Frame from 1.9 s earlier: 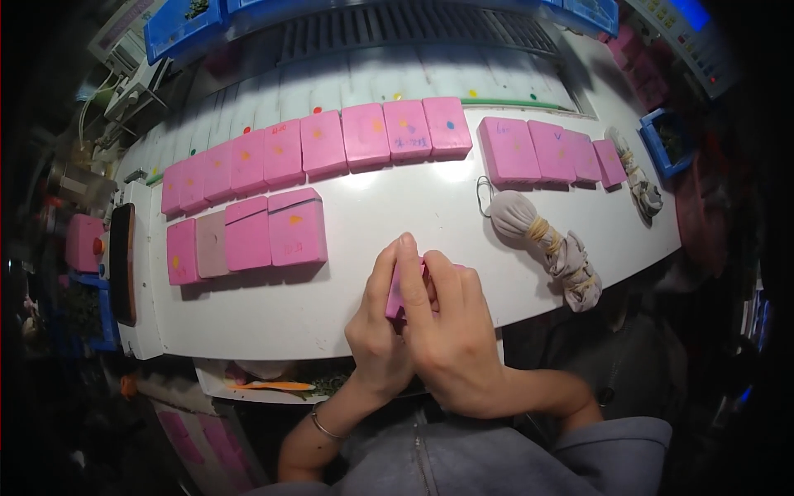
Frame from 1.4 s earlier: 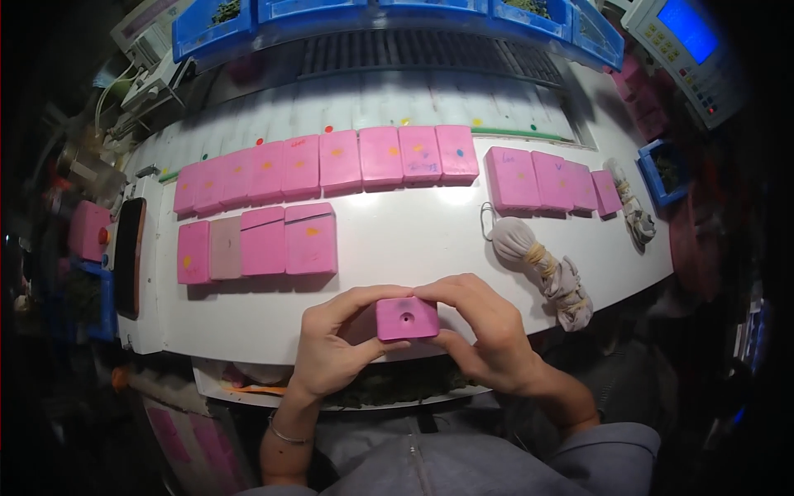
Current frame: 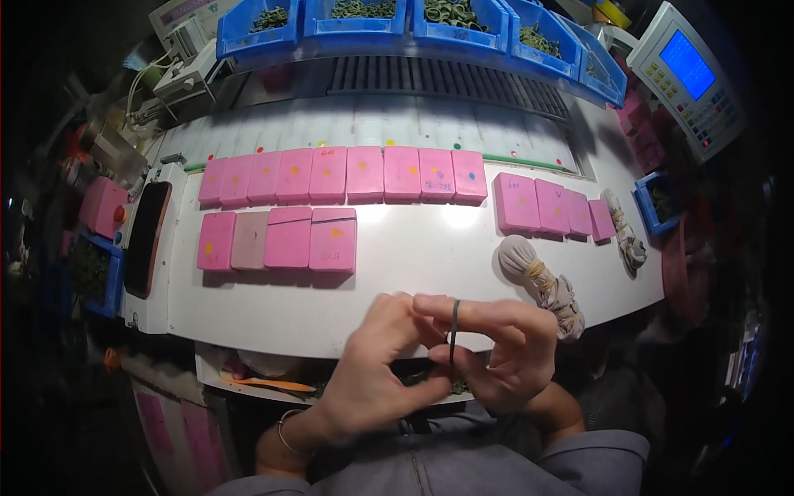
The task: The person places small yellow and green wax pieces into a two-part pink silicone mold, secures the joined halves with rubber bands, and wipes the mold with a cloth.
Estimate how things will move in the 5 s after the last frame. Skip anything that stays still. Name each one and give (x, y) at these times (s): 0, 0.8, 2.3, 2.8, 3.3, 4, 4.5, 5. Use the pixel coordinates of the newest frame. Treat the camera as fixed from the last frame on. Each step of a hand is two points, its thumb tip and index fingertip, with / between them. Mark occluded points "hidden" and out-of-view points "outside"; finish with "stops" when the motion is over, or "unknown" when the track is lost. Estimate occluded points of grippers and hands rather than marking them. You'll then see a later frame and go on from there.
pink silicone mold: hidden (423, 339) (193, 124) (197, 112) (216, 87) stops
pink silicone mold with yellow mark: (333, 241) (333, 241) (333, 241) (333, 241) (361, 266) (387, 309) (420, 297) (409, 298)
dark doubled rubber bands: (454, 329) (442, 332) (196, 108) hidden hidden hidden hidden hidden
dark rubber band: (334, 219) (334, 219) (334, 219) (334, 219) (364, 243) (394, 277) (434, 268) (423, 267)
dark rubber band: (334, 219) (334, 219) (334, 219) (334, 219) (364, 243) (394, 277) (434, 268) (423, 267)
left hand: (451, 383)/(447, 351) (424, 373)/(408, 271) (197, 135)/(200, 134) (227, 126)/(205, 123) (371, 306)/(353, 234) (394, 353)/(395, 264) (209, 157)/(185, 146) (125, 206)/(121, 209)
right hand: (455, 339)/(478, 300) (438, 354)/(429, 314) (393, 271)/(385, 246) (394, 281)/(391, 257) (390, 262)/(386, 242) (420, 281)/(423, 270) (450, 270)/(452, 268) (434, 271)/(437, 269)

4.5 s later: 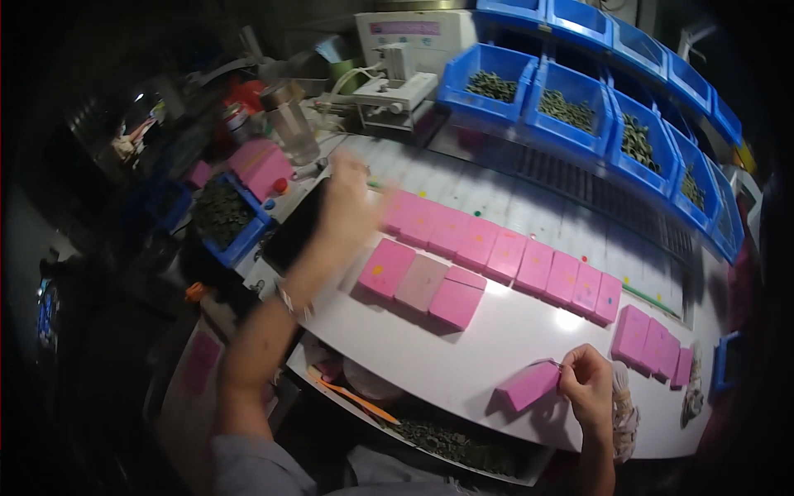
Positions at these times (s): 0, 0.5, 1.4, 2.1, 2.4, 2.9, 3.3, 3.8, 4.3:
pink silicone mold: (411, 122) (411, 122) (411, 122) (411, 122) hidden hidden hidden (358, 137) (379, 139)
pink silicone mold with yellow mark: (530, 384) (519, 382) (512, 367) (488, 354) stops
dark rubber band: (553, 365) (544, 361) (548, 357) (541, 361) (516, 355) stops
dark rubber band: (553, 365) (544, 361) (550, 357) (549, 363) (535, 363) stops
left hand: (393, 186)/(368, 163) (274, 181)/(269, 181) (505, 394)/(531, 348) (502, 250)/(496, 229) (409, 151)/(401, 151) (416, 131)/(414, 128) (410, 148)/(414, 142) (353, 147)/(341, 143) (379, 148)/(360, 132)
right hand: (559, 370)/(561, 368) (546, 366)/(549, 365) (544, 369)/(542, 373) (549, 368)/(556, 369) (562, 389)/(573, 401) unknown

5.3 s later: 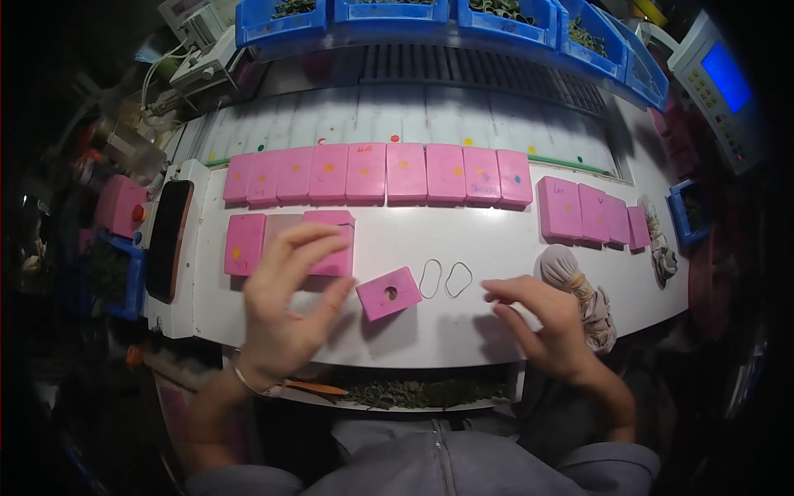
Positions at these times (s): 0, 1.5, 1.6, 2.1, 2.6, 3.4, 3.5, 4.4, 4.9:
pink silicone mold with yellow mark: (388, 294) (400, 337) (392, 339) (395, 338) (405, 300) stops
small yellow and pink core insert: hidden (413, 325) (409, 327) (417, 328) (454, 357) (512, 311) stops
yellow and pink core insert: hidden (412, 345) (410, 345) (418, 355) (419, 362) (476, 382) (472, 382) (436, 384) (438, 389)
green wax ring: hidden (411, 334) (410, 335) (418, 337) (437, 361) (501, 370) (507, 385) (522, 375) (473, 377)
left hand: (337, 272)/(342, 242) (411, 366)/(395, 302) (405, 368)/(388, 302) (402, 366)/(387, 301) (426, 381)/(428, 339) (474, 384)/(492, 359) (482, 397)/(500, 376) (453, 396)/(452, 371) (474, 398)/(472, 359)
right hand: (499, 307)/(492, 282) (432, 351)/(431, 316) (429, 365)/(414, 316) (422, 364)/(411, 307) (444, 380)/(453, 345) (485, 386)/(488, 361) (488, 398)/(497, 370) (559, 361)/(495, 359) (487, 386)/(499, 362)

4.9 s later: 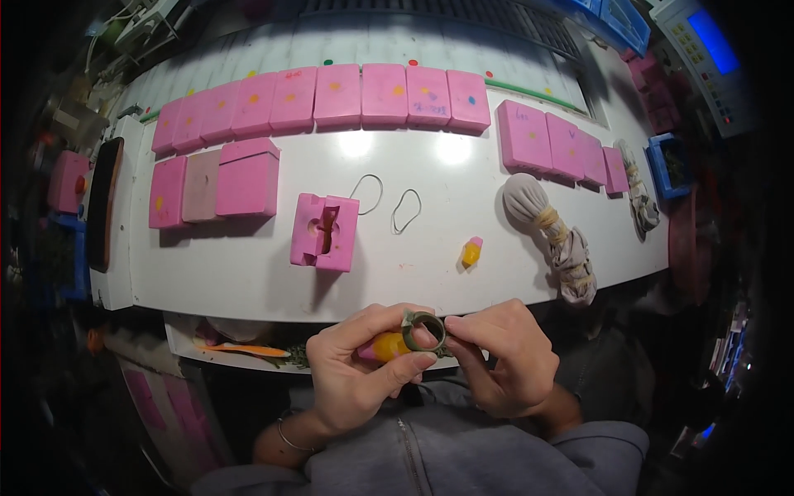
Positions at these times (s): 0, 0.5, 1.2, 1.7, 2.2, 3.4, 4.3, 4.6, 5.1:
small yellow and pink core insert: (471, 252) (471, 252) (471, 252) (471, 252) (471, 252) (465, 309) (464, 277) (534, 188) hidden
yellow and pink core insert: (382, 347) (394, 343) (403, 318) hidden hidden (434, 310) (444, 290) (518, 204) (521, 211)
green wax ring: (424, 331) (426, 333) (448, 266) outside hidden hidden hidden hidden hidden
left hand: (428, 357)/(423, 309) (432, 353)/(431, 304) (424, 311)/(425, 268) (422, 308)/(421, 284) (419, 297)/(433, 273) (436, 326)/(442, 293) (439, 293)/(444, 271) (451, 289)/(461, 271) (374, 265)/(336, 219)
right hand: (443, 342)/(455, 312) (450, 332)/(446, 336) (471, 276)/(470, 256) outside (574, 76)/(557, 51) (472, 311)/(467, 291) (449, 316)/(477, 251) (510, 234)/(545, 185) (527, 216)/(535, 180)

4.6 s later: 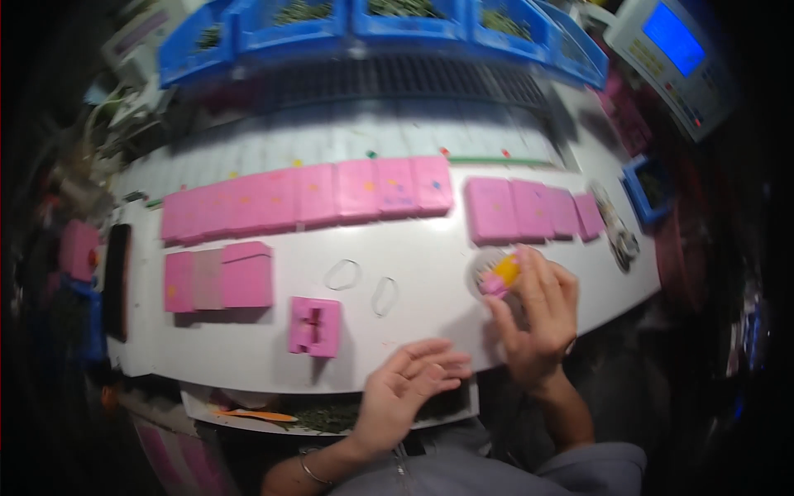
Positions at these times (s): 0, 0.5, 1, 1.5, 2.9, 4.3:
pink silicone mold with yellow mark: (315, 326) (315, 326) (358, 323) (389, 336) (384, 329) (396, 340)
small yellow and pink core insert: (509, 265) hidden hidden hidden hidden (483, 318)
yellow and pink core insert: (498, 279) (504, 281) (490, 299) (475, 315) hidden (480, 329)
tied gray cloth pouch: (486, 275) (486, 275) (486, 275) (486, 275) (438, 321) (551, 295)
left hand: (438, 362)/(450, 342) (370, 348)/(334, 316) (369, 325)/(344, 286) (393, 323)/(383, 286) (408, 372)/(360, 267) (417, 352)/(405, 304)
right hand: (493, 305)/(520, 260) (509, 285)/(514, 251) (510, 276)/(514, 242) (466, 326)/(477, 285) (444, 356)/(404, 321) (472, 346)/(488, 300)

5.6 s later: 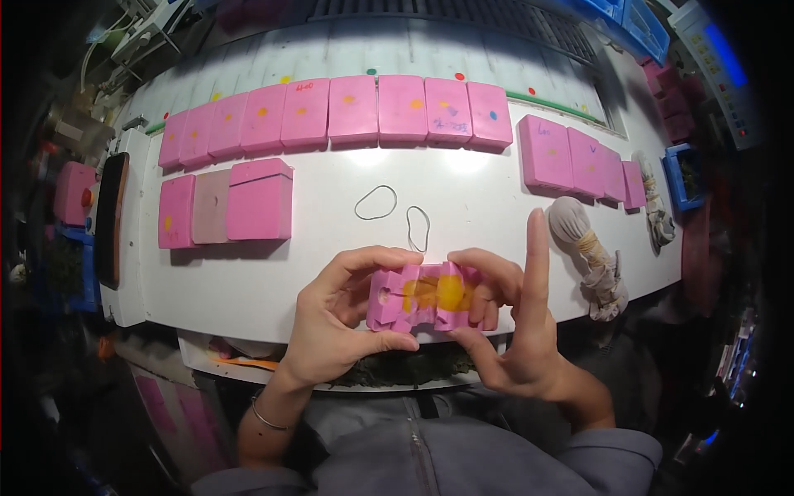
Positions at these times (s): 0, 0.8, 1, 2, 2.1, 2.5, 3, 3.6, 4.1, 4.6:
pink silicone mold with yellow mark: (419, 298) (421, 291) (419, 286) (415, 306) (416, 304) (412, 302) (412, 302) (412, 302) (418, 329) (423, 333)
dark rubber band: (376, 202) (376, 202) (376, 202) (376, 202) (376, 202) (368, 183) (399, 231) (516, 277) (448, 328) (441, 329)
dark rubber band: (418, 229) (418, 229) (418, 229) (406, 223) (398, 218) (384, 200) (404, 247) (515, 275) (448, 328) (441, 329)
left hand: (417, 346)/(404, 257) (443, 302)/(400, 236) (420, 305)/(412, 244) (411, 341)/(402, 274) (401, 350)/(385, 280) (354, 277)/(347, 238) (397, 242)/(385, 226) (423, 322)/(393, 250) (419, 359)/(392, 236) (425, 368)/(411, 236)
right hand: (452, 329)/(534, 206) (416, 317)/(443, 250) (430, 333)/(434, 264) (415, 211)/(420, 201) (406, 207)/(412, 196) (396, 187)/(404, 177) (414, 242)/(417, 227) (468, 298)/(488, 274) (433, 347)/(432, 287) (456, 350)/(449, 307)

